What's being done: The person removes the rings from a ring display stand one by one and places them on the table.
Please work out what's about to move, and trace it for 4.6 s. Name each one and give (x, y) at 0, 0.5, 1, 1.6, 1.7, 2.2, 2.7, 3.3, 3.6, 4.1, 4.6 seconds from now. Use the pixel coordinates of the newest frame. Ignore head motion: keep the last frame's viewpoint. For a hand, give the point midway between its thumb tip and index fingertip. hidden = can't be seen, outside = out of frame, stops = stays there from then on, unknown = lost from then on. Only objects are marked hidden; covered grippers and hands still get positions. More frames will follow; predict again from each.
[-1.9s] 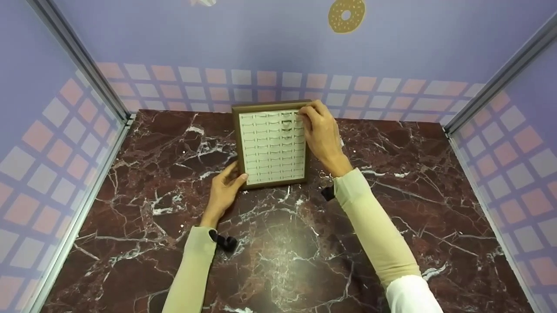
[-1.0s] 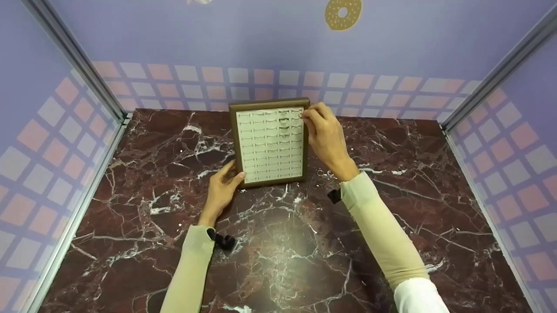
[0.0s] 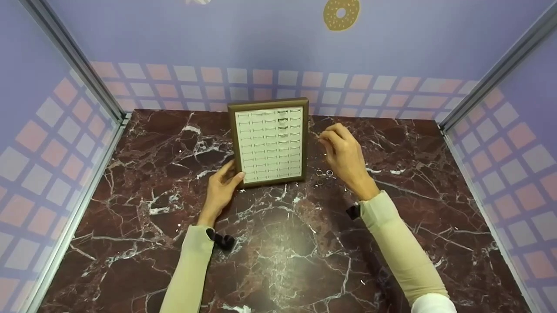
small metal ring: (319, 139) (326, 153) (327, 159) (329, 170) (329, 171) (330, 178) (331, 181) (330, 182) (330, 182) hidden hidden
right hand: (318, 134) (324, 147) (325, 156) (328, 166) (328, 168) (329, 174) (330, 178) (328, 179) (327, 179) (320, 169) (310, 156)

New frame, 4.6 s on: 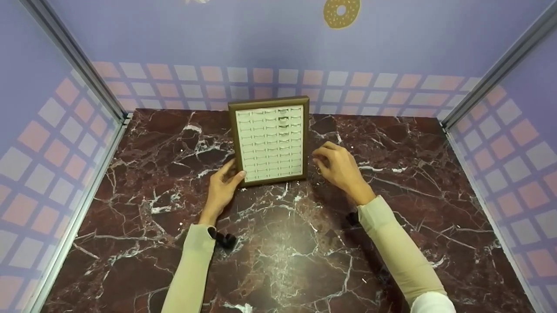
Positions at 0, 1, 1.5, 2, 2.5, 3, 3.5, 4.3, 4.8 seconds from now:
thin metal ring: (284, 134) (284, 134) (284, 134) (283, 134) (283, 134) (286, 135) (291, 138) (313, 142) (326, 152)
right hand: (311, 154) (288, 136) (282, 133) (281, 132) (282, 132) (286, 134) (291, 136) (313, 140) (327, 149)

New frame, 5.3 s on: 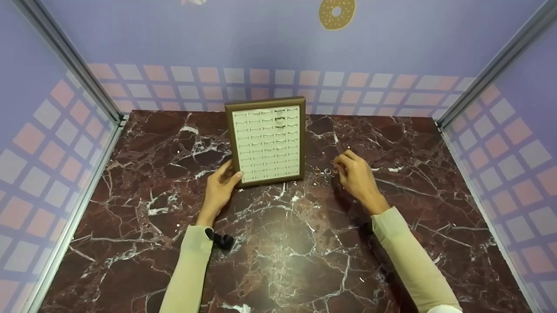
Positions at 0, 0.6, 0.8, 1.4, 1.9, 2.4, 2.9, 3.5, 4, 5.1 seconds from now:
thin metal ring: (333, 163) (336, 172) (336, 175) (337, 179) (337, 179) hidden hidden hidden hidden hidden
right hand: (333, 161) (337, 169) (338, 172) (340, 176) (341, 178) (331, 168) (311, 150) (295, 133) (282, 128) (277, 125)

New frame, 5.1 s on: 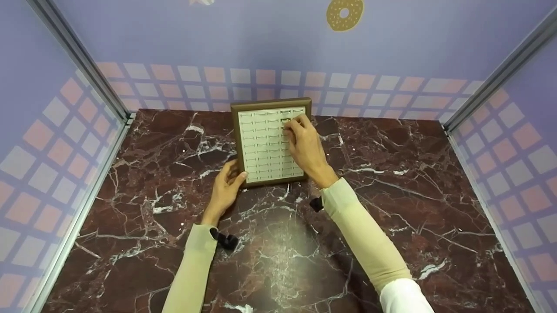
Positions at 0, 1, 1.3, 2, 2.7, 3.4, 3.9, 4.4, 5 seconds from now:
silver band ring: (285, 128) (292, 139) (298, 144) (313, 159) (321, 174) (323, 185) (323, 189) stops
right hand: (283, 126) (291, 136) (297, 142) (313, 158) (320, 174) (323, 183) stops

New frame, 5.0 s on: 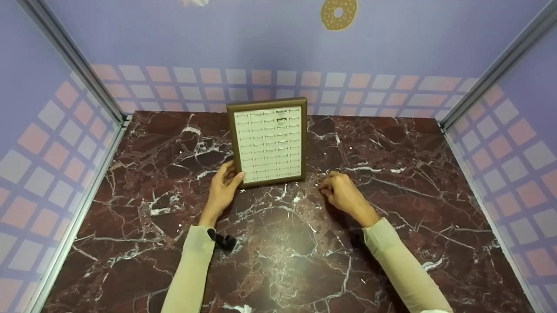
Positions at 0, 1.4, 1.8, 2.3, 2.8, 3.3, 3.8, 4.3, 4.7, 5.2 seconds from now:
dark wide ring: (281, 120) (281, 120) (281, 120) (281, 120) (280, 120) (280, 120) (280, 120) (285, 121) (290, 125) (295, 133)
right hand: (319, 186) (296, 143) (288, 129) (281, 120) (277, 118) (278, 118) (279, 118) (284, 120) (288, 124) (293, 133)

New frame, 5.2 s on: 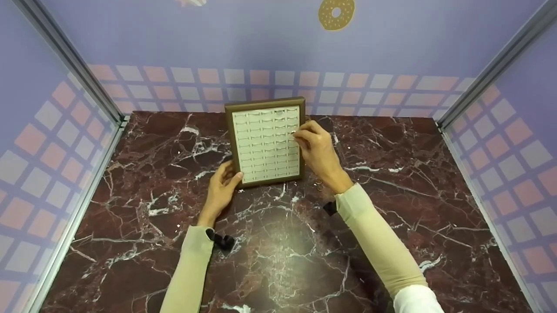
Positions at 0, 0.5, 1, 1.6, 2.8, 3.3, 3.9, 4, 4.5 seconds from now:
dark wide ring: (293, 133) (301, 145) (310, 153) (318, 164) (328, 182) (328, 188) stops
right hand: (291, 133) (300, 143) (308, 150) (318, 161) (329, 179) (327, 184) (328, 185) (329, 184) (323, 173)

